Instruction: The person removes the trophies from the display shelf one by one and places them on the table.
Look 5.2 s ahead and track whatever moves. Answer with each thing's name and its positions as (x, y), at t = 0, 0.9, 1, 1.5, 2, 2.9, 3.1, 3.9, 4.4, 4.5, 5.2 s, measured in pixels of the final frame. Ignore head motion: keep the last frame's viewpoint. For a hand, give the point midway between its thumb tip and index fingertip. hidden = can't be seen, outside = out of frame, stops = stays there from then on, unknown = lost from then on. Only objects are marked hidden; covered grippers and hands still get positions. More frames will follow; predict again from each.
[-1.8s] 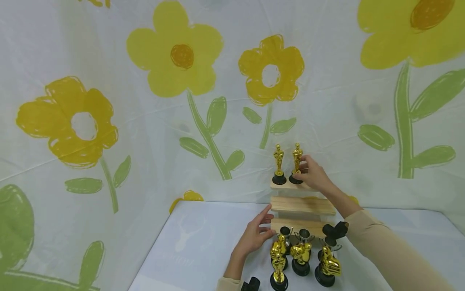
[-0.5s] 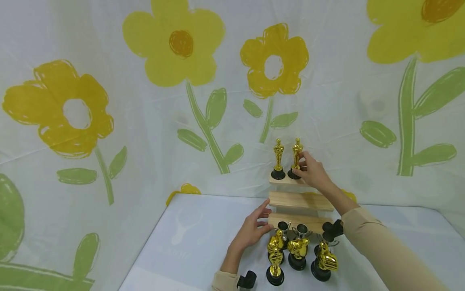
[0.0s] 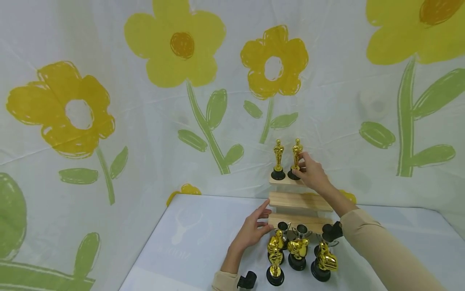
gold statuette trophy with black base: (296, 159) (299, 159) (299, 158) (303, 168) (305, 199) (302, 263) (301, 264) (294, 272) stops
right hand: (294, 166) (296, 165) (296, 164) (301, 178) (302, 210) (299, 271) (298, 274) (292, 276) (292, 277) (293, 278) (296, 283)

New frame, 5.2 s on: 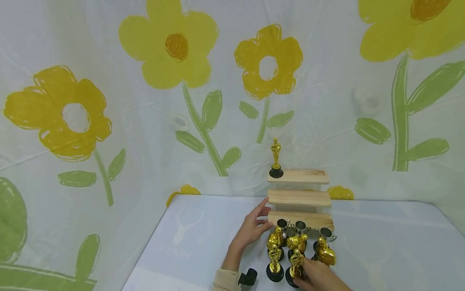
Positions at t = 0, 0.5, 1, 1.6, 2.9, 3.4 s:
right hand: (295, 279) (297, 277) (304, 274) (309, 239) (285, 167) (277, 162)

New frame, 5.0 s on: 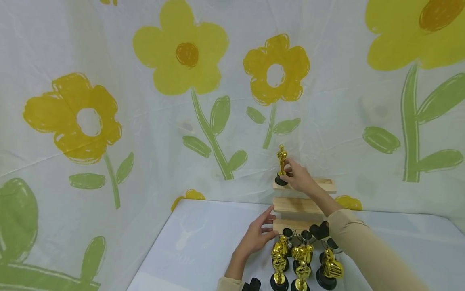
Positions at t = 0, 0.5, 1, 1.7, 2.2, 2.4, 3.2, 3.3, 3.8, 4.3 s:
gold statuette trophy with black base: (282, 165) (282, 165) (282, 165) (287, 164) (293, 173) (299, 180) (328, 229) (329, 234) (332, 252) (332, 272)
right hand: (280, 171) (281, 171) (281, 171) (285, 172) (292, 183) (296, 192) (324, 242) (325, 247) (326, 261) (328, 278)

